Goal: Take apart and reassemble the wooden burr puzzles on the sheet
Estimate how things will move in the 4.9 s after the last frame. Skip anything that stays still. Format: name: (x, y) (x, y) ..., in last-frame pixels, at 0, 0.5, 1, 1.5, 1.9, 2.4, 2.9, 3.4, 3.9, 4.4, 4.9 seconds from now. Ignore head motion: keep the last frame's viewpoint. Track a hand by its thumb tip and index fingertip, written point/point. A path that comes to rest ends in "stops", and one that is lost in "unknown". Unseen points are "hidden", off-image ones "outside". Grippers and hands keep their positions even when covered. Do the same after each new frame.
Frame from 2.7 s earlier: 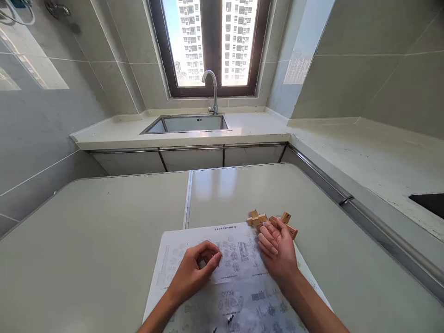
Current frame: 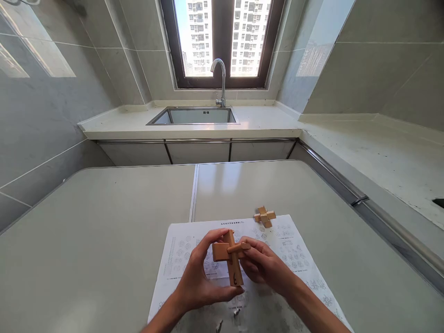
dark wooden slat with side notch: (225, 252) (220, 254) (216, 253) (217, 256) (221, 258) (225, 258) (231, 258) (228, 254) (225, 252) (226, 257) (226, 257)
dark wooden slat with slot and notch: (234, 262) (235, 262) (234, 261) (233, 261) (234, 261) (232, 262) (230, 258) (228, 254) (230, 252) (233, 252) (231, 248)
dark wooden slat with closed slot: (237, 247) (238, 249) (233, 247) (233, 248) (233, 249) (232, 250) (229, 242) (226, 238) (228, 239) (229, 243) (230, 246)
left hand: (235, 288)/(228, 233) (240, 288)/(227, 234) (241, 291)/(224, 232) (240, 291)/(223, 231) (240, 287)/(228, 233) (241, 289)/(228, 234) (239, 284)/(223, 228) (234, 272)/(221, 227) (236, 270)/(224, 228) (237, 270)/(227, 230) (241, 273)/(224, 227)
right hand: (242, 245)/(242, 259) (242, 244)/(240, 258) (234, 249)/(223, 255) (235, 250)/(223, 256) (236, 248)/(229, 260) (237, 246)/(238, 261) (234, 246)/(240, 261) (232, 247)/(242, 263) (236, 245)/(233, 243) (239, 244)/(235, 251) (234, 251)/(233, 264)

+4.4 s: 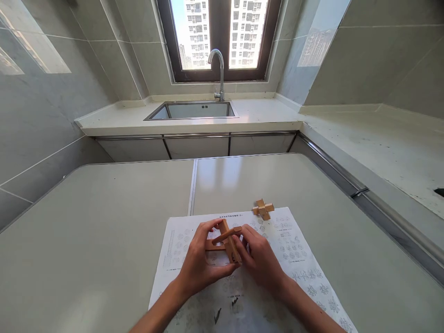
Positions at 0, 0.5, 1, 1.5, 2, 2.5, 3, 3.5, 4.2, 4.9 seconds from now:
dark wooden slat with side notch: (217, 245) (217, 245) (217, 245) (217, 245) (217, 245) (217, 245) (217, 245) (217, 245) (224, 254) (204, 243)
dark wooden slat with slot and notch: (230, 243) (227, 241) (225, 244) (229, 243) (228, 245) (232, 224) (233, 231) (228, 235) (225, 237) (209, 228)
dark wooden slat with closed slot: (226, 235) (226, 238) (226, 239) (222, 232) (217, 245) (205, 227) (230, 261) (227, 266) (226, 264) (210, 249)
left hand: (234, 260)/(224, 223) (237, 263)/(221, 220) (231, 248)/(228, 232) (219, 235)/(225, 228) (213, 232)/(229, 238) (204, 220)/(213, 229) (229, 259)/(226, 264) (224, 263)/(216, 269) (224, 261)/(226, 250) (215, 251)/(213, 225)
right hand: (236, 236)/(232, 243) (230, 242)/(230, 256) (229, 248)/(237, 261) (231, 246)/(231, 258) (233, 247)/(230, 257) (241, 228)/(238, 238) (240, 229)/(238, 230) (236, 232)/(232, 233) (234, 234)/(228, 234) (240, 231)/(236, 225)

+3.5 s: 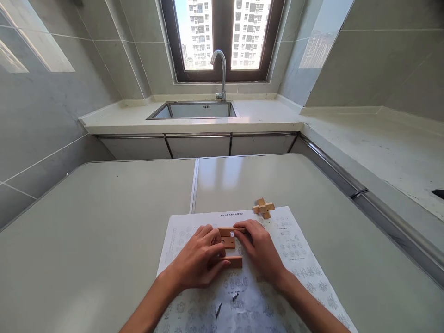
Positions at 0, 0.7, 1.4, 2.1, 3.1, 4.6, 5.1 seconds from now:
dark wooden slat with side notch: (227, 242) (226, 246) (207, 236) hidden hidden (179, 234) (179, 234)
dark wooden slat with slot and notch: (230, 231) (226, 234) (211, 224) hidden hidden (176, 223) (176, 223)
dark wooden slat with closed slot: (228, 262) (228, 260) (211, 245) (195, 234) (192, 236) (182, 242) (182, 242)
light wooden notched block: (264, 208) (264, 208) (264, 208) (264, 208) (262, 209) (225, 237) (231, 251)
light wooden U-notched block: (266, 214) (266, 214) (266, 214) (266, 214) (264, 213) (225, 245) (229, 261)
light wooden key block with marked end: (263, 206) (263, 206) (263, 206) (263, 206) (261, 206) (227, 231) (227, 241)
left hand: (225, 259)/(216, 265) (225, 258)/(227, 246) (216, 247)/(214, 222) (205, 236)/(203, 213) (204, 235)/(207, 229) (229, 254)/(225, 224) (234, 277)/(230, 234)
right hand: (237, 230)/(233, 231) (235, 232)/(228, 232) (241, 229)/(237, 222) (240, 231)/(237, 225) (256, 212)/(260, 202) (237, 239)/(233, 238) (228, 265)/(231, 256)

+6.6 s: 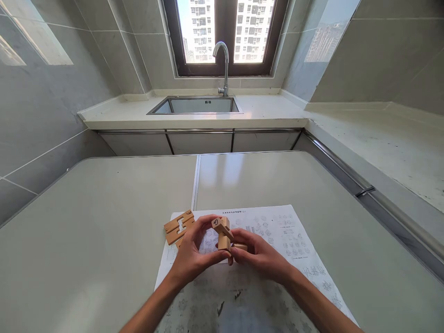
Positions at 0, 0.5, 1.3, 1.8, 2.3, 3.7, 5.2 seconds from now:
light wooden notched block: (239, 247) (238, 239) (240, 240) (240, 240) (232, 238) hidden (207, 237)
light wooden U-notched block: (224, 240) (220, 235) (228, 245) (228, 254) (225, 245) (217, 253) (200, 234)
light wooden key block with marked end: (221, 228) (219, 226) (227, 231) (238, 219) (238, 218) (223, 242) (214, 241)
left hand: (230, 253)/(219, 220) (227, 245)/(217, 216) (234, 256)/(225, 222) (234, 273)/(228, 234) (225, 257)/(226, 233) (221, 248)/(228, 241) (238, 285)/(237, 295)
right hand: (230, 250)/(222, 242) (231, 243)/(228, 236) (234, 240)/(229, 235) (240, 225)/(239, 225) (239, 225)/(240, 228) (233, 242)/(230, 248) (237, 237)/(243, 250)

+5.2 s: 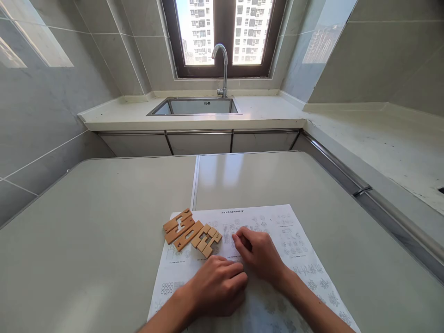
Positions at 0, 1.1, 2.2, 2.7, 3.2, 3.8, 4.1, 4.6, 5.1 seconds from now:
dark wooden slat with side notch: (180, 230) (180, 230) (180, 230) (180, 230) (180, 230) (182, 225) (178, 230) (169, 285) (230, 291)
dark wooden slat with slot and notch: (177, 219) (177, 219) (177, 219) (177, 219) (177, 219) (182, 215) (177, 219) (167, 269) (226, 274)
dark wooden slat with closed slot: (188, 236) (188, 236) (188, 236) (188, 236) (188, 236) (188, 235) (184, 240) (177, 305) (241, 319)
left hand: (236, 284)/(235, 293) (221, 256)/(225, 267) (221, 255)/(223, 266) (223, 260)/(226, 272) (210, 243)/(214, 255) (185, 239)/(181, 218) (179, 240)/(172, 222) (165, 304)/(161, 271) (223, 312)/(227, 279)

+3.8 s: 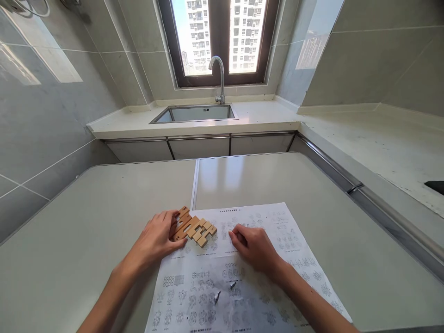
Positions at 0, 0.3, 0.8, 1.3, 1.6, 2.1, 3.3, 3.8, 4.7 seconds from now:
dark wooden slat with side notch: (182, 222) (178, 226) (170, 275) (224, 278) (239, 252) (225, 236) (229, 231) stops
dark wooden slat with slot and notch: (182, 213) (177, 216) (168, 261) (221, 262) (235, 240) (220, 226) (231, 222) (229, 220) (233, 220)
dark wooden slat with closed slot: (187, 228) (182, 232) (175, 288) (231, 295) (244, 265) (230, 245) (239, 245) (241, 236) (246, 214)
left hand: (185, 236)/(182, 217) (180, 237)/(174, 221) (167, 295)/(163, 265) (220, 303)/(223, 271) (238, 271)/(238, 245) (227, 250)/(221, 229) (229, 227)/(226, 232) (226, 225)/(225, 234) (230, 222)/(232, 232)
right hand: (232, 233)/(239, 246) (233, 233)/(239, 246) (233, 234)/(238, 246) (233, 232)/(240, 244) (240, 222)/(243, 234) (236, 228)/(232, 227) (241, 220)/(244, 229) (248, 214)/(253, 236) (252, 207)/(245, 213)

